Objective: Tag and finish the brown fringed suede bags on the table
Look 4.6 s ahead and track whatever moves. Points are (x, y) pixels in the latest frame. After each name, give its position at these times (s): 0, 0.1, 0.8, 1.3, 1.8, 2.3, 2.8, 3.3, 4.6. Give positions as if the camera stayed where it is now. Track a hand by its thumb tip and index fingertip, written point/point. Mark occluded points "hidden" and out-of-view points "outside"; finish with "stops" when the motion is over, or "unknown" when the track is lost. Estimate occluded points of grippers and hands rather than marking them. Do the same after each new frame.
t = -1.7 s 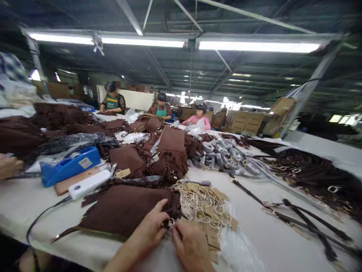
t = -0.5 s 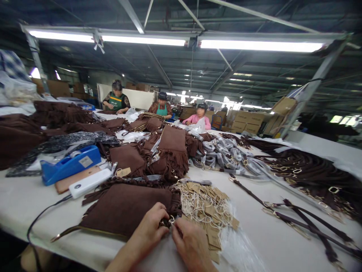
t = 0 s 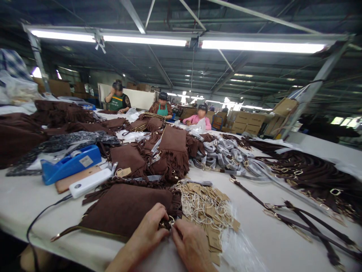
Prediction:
left hand: (161, 234)/(166, 226) (161, 234)/(165, 226) (169, 222)/(171, 228) (164, 221)/(168, 226) (165, 211)/(166, 218) (170, 209)/(171, 215) (172, 222)/(174, 228) (171, 213)/(169, 218) (169, 215)/(165, 215)
right hand: (177, 227)/(175, 236) (178, 228)/(176, 236) (176, 225)/(176, 234) (176, 226)/(174, 234) (178, 232)/(172, 228) (170, 217)/(170, 225) (175, 215)/(174, 221) (172, 219)/(173, 224) (189, 237)/(179, 229)

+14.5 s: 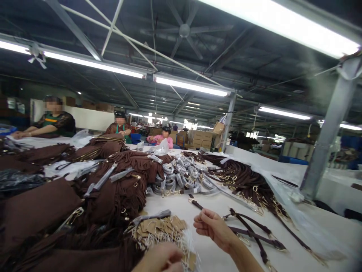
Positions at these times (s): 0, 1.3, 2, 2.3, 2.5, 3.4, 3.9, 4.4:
plastic-wrapped strap with gold clasps: hidden (170, 176) outside outside outside outside outside outside
right hand: (199, 213)/(202, 221) (177, 155)/(182, 161) (120, 234)/(131, 248) (84, 269)/outside (70, 267)/outside outside outside outside/(111, 270)

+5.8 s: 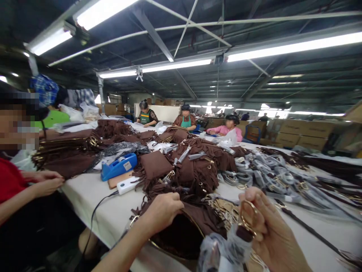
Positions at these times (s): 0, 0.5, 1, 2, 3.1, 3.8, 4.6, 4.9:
brown fringed suede bag: (184, 227) (179, 227) (180, 226) (183, 230) (188, 227) (190, 228) (186, 223) (186, 218)
plastic-wrapped strap with gold clasps: (227, 251) (208, 224) (194, 210) (185, 236) hidden hidden hidden hidden
left hand: (181, 211)/(183, 216) (186, 199)/(198, 207) (189, 199)/(196, 204) (151, 217)/(175, 212) (156, 228)/(161, 223) (156, 231)/(162, 226) (157, 225)/(162, 229) (159, 220)/(164, 220)
right hand: (252, 197)/(249, 202) (232, 177)/(225, 178) (208, 185)/(200, 183) (190, 224)/(186, 211) (173, 231)/(172, 239) (167, 230)/(164, 234) (164, 228)/(159, 233) (166, 210)/(173, 220)

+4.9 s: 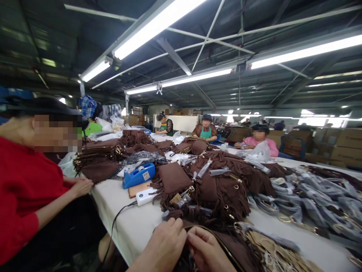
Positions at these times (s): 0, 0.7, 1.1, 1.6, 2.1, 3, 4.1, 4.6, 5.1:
brown fringed suede bag: (209, 248) (206, 242) (210, 252) (211, 253) (205, 251) (206, 250) (205, 256) (213, 258) (214, 258)
left hand: (178, 243)/(183, 244) (195, 242)/(189, 245) (199, 250)/(196, 270) (194, 243)/(193, 262) (195, 244)/(194, 264) (189, 243)/(185, 254) (164, 252)/(171, 243) outside/(174, 257) outside
right hand: (186, 233)/(194, 247) (184, 224)/(185, 235) (184, 222)/(185, 232) (201, 218)/(194, 224) (191, 231)/(191, 241) (186, 239)/(185, 249) (191, 271)/(184, 264) (209, 256)/(194, 249) unknown

